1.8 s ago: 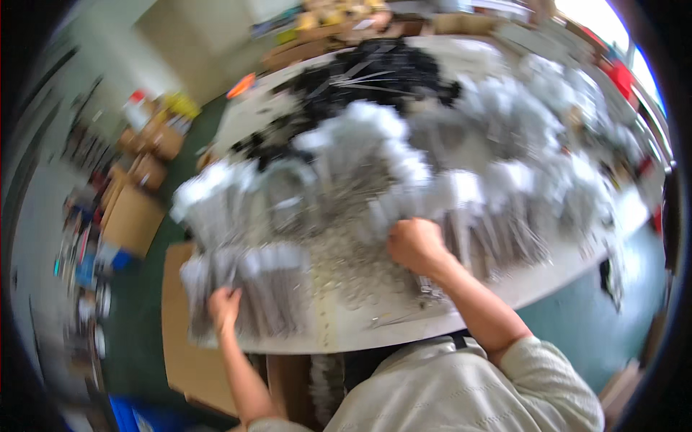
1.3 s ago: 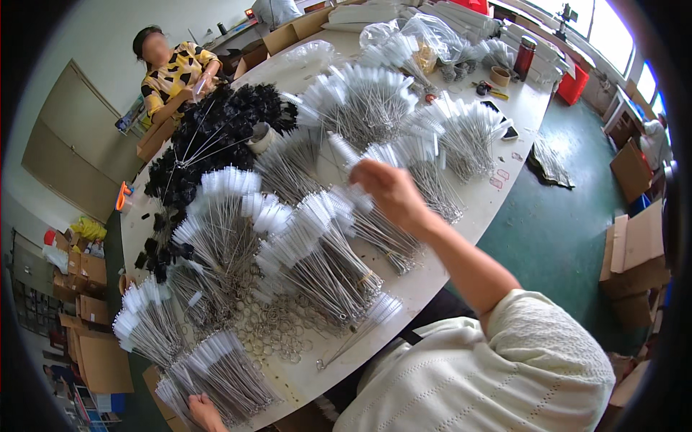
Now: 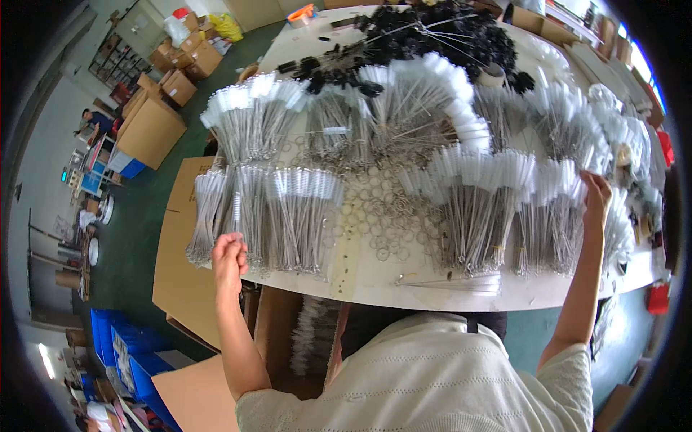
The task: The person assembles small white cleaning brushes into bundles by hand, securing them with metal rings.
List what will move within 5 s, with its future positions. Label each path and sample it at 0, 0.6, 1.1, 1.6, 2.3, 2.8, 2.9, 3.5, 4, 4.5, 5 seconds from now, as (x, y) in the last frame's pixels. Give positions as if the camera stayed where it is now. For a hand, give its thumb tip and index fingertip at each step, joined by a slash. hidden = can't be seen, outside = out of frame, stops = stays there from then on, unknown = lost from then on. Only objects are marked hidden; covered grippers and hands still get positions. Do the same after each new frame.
white brush bundle with metal ring: (454, 284) (454, 284) (454, 284) (454, 284) (454, 284) (454, 284) (454, 284) (454, 284) (452, 289) (441, 295) (454, 281)
bunch of white wire brushes: (581, 173) (651, 208) (620, 222) (607, 162) (468, 265) (455, 266) (454, 275) (573, 310) (479, 292) (452, 285) (463, 282)
few white wire brushes: (237, 221) (330, 223) (353, 214) (446, 145) hidden hidden hidden hidden hidden hidden hidden
left hand: (238, 239)/(242, 235) (345, 243)/(355, 251) (347, 226)/(356, 245) (459, 202)/(466, 197) (471, 255)/(480, 248) (454, 295)/(465, 236) (453, 287)/(454, 261) (404, 278)/(398, 265) (395, 278)/(403, 270) (423, 289)/(436, 260) (437, 268)/(455, 243)
right hand: (589, 173)/(587, 172) (646, 208)/(639, 208) (616, 217)/(617, 219) (600, 174)/(585, 169) (503, 202)/(485, 198) (461, 268)/(453, 265) (464, 276)/(453, 278) (530, 300)/(530, 298) (432, 298)/(430, 292) (460, 286)/(448, 285) (458, 286)/(457, 277)

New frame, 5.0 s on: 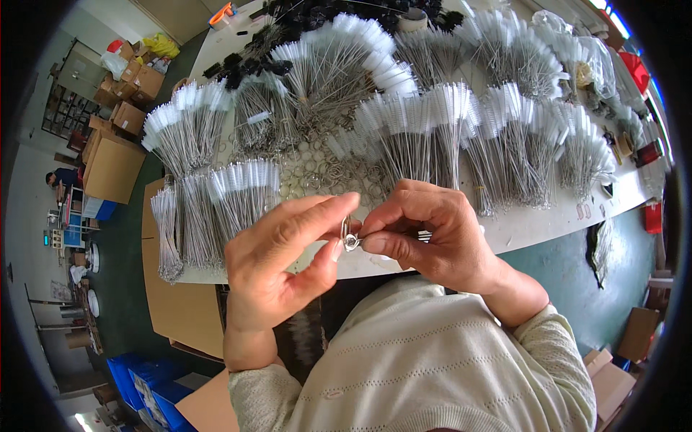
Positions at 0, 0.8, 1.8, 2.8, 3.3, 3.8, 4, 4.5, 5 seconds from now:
white brush bundle with metal ring: (373, 240) (345, 247) (272, 344) hidden hidden hidden hidden hidden hidden
bunch of white wire brushes: (373, 240) (343, 248) (271, 345) hidden hidden hidden hidden hidden hidden
white brush bundle with metal ring: hidden hidden hidden hidden hidden (420, 107) (365, 57) (338, 8) (515, 21)
few white wire brushes: hidden hidden hidden hidden hidden (269, 109) (276, 111) (235, 104) (196, 144)
left hand: (336, 231)/(340, 198) (318, 231)/(322, 220) (296, 311)/(295, 313) (203, 158)/(203, 152) (207, 123)/(212, 116) (282, 123)/(273, 130) (280, 128)/(274, 133) (250, 116)/(252, 116) (104, 174)/(130, 147)
right hand: (372, 245)/(370, 235) (358, 237)/(356, 234) (360, 256)/(356, 250) (411, 216)/(411, 210) (446, 186)/(448, 181) (395, 111)/(391, 106) (353, 53)/(354, 54) (333, 23)/(342, 24) (514, 28)/(516, 29)

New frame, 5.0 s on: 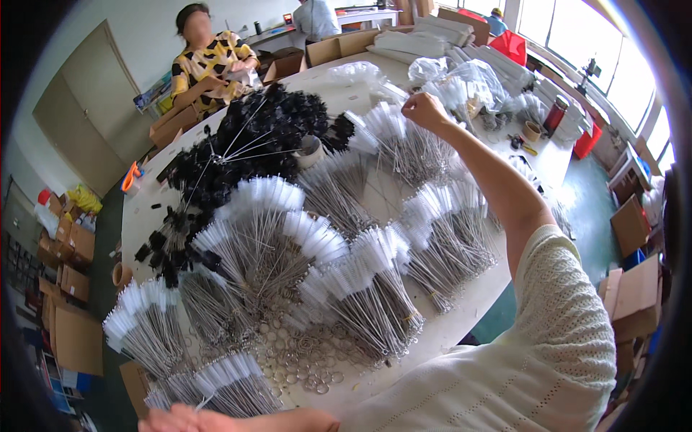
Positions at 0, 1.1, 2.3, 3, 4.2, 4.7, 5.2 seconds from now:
white brush bundle with metal ring: (400, 103) (447, 109) (328, 157) (329, 92) (484, 293) (484, 294) (402, 380)
few white wire brushes: (200, 406) (200, 401) (191, 422) (165, 399) hidden hidden hidden
left hand: outside/(147, 424) outside outside (203, 396)/(197, 374) (418, 373)/(411, 364) (360, 386)/(355, 383) (348, 383)/(348, 378)
right hand: (401, 112)/(403, 111) (440, 119)/(449, 125) (334, 175)/(343, 168) (325, 114)/(323, 127) (458, 331)/(454, 329) (432, 366)/(433, 362) (383, 394)/(376, 392)

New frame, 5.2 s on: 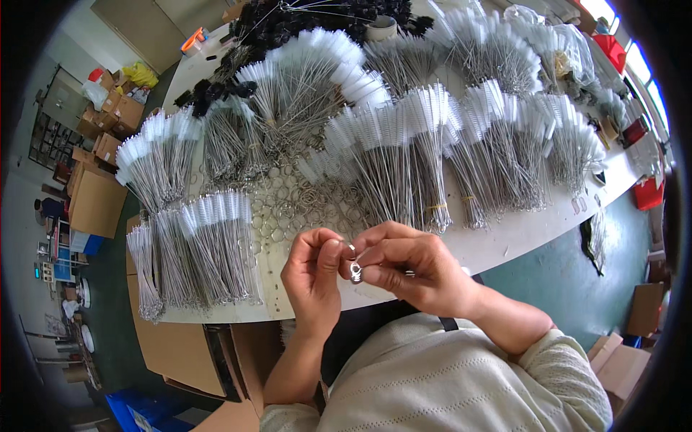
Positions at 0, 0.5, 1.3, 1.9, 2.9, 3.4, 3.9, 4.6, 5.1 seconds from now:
white brush bundle with metal ring: (400, 270) (460, 251) (448, 252) (355, 295) (390, 266) stops
metal ring: (348, 251) (358, 291) (358, 299) (349, 291) (331, 292) stops
bunch of white wire brushes: hidden hidden hidden hidden hidden (318, 168) (319, 150) (512, 106) (577, 79)
few white wire brushes: hidden hidden hidden hidden hidden hidden (173, 256) (175, 245) (258, 234)
left hand: (332, 243)/(336, 240) (358, 301)/(356, 269) (354, 308)/(356, 278) (343, 302)/(337, 276) (235, 242)/(227, 245) (181, 261)/(177, 268) (175, 263)/(175, 270) (194, 255)/(218, 245) (265, 251)/(282, 260)
right hand: (369, 276)/(362, 268) (386, 307)/(377, 301) (383, 317)/(366, 310) (360, 298)/(349, 296) (337, 205)/(336, 198) (336, 183)/(340, 175) (329, 160)/(332, 159) (512, 123)/(510, 121) (575, 84)/(563, 81)

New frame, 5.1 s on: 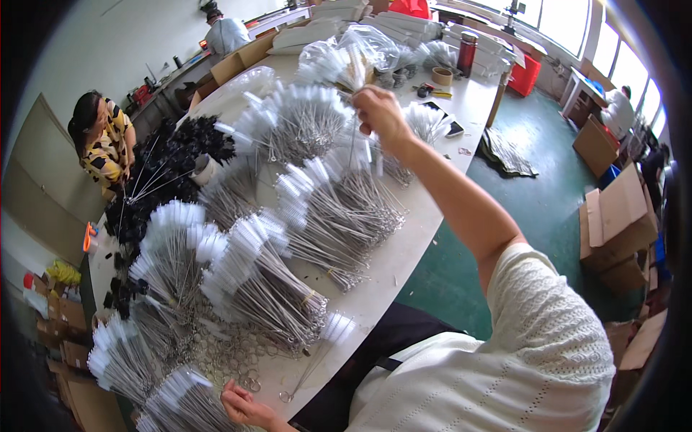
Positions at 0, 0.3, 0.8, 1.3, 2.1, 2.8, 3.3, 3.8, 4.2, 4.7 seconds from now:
white brush bundle with metal ring: (319, 354) (319, 354) (319, 354) (319, 354) (319, 354) (319, 354) (319, 354) (319, 354) (319, 354) (333, 352)
bunch of white wire brushes: (357, 92) (441, 99) (424, 110) (418, 76) (266, 330) (335, 335) (370, 374) (403, 326) (401, 270) (316, 364)
few white wire brushes: (211, 387) (213, 384) (216, 379) (220, 373) (233, 326) hidden hidden hidden hidden hidden
left hand: (222, 395)/(240, 395) (222, 394)/(244, 399) (225, 390)/(240, 384) (230, 386)/(241, 381) (282, 327)/(267, 321) (308, 359)/(235, 334) (352, 386)/(338, 386) (358, 385)/(338, 383) (280, 419)/(274, 415) (282, 405)/(279, 406)
right hand: (356, 99)/(347, 106) (433, 104)/(437, 113) (417, 125)/(421, 125) (407, 89)/(412, 88) (274, 341)/(242, 318) (309, 341)/(301, 344) (352, 361)/(361, 361) (382, 330)/(390, 326) (386, 285)/(382, 284) (309, 403)/(306, 401)

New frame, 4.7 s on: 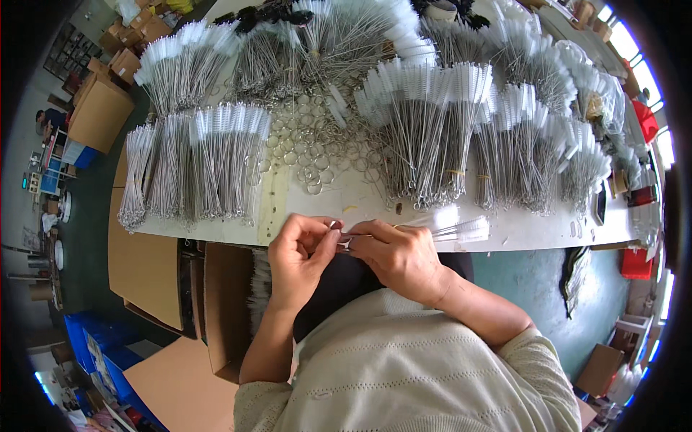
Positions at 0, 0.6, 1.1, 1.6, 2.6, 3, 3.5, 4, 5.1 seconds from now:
white brush bundle with metal ring: (416, 232) (359, 260) (351, 252) (336, 241) (266, 317) (257, 326) (264, 333) hidden hidden
metal ring: (335, 229) (356, 243) (357, 240) (333, 234) hidden hidden hidden hidden hidden
bunch of white wire brushes: (416, 227) (369, 264) (360, 247) (341, 241) (259, 321) (251, 329) (260, 335) hidden hidden
left hand: (333, 229)/(329, 227) (347, 248)/(354, 218) (342, 240)/(355, 209) (337, 223)/(332, 226) (213, 269)/(222, 273) (282, 308)/(282, 307) (280, 319)/(278, 321) (162, 182)/(159, 173) (208, 65)/(206, 65)
right hand: (360, 253)/(360, 248) (376, 264)/(370, 265) (374, 248)/(372, 248) (367, 236)/(360, 232) (297, 229)/(303, 229) (306, 236)/(310, 233) (302, 237)/(304, 234) (369, 235)/(368, 232) (425, 195)/(426, 197)

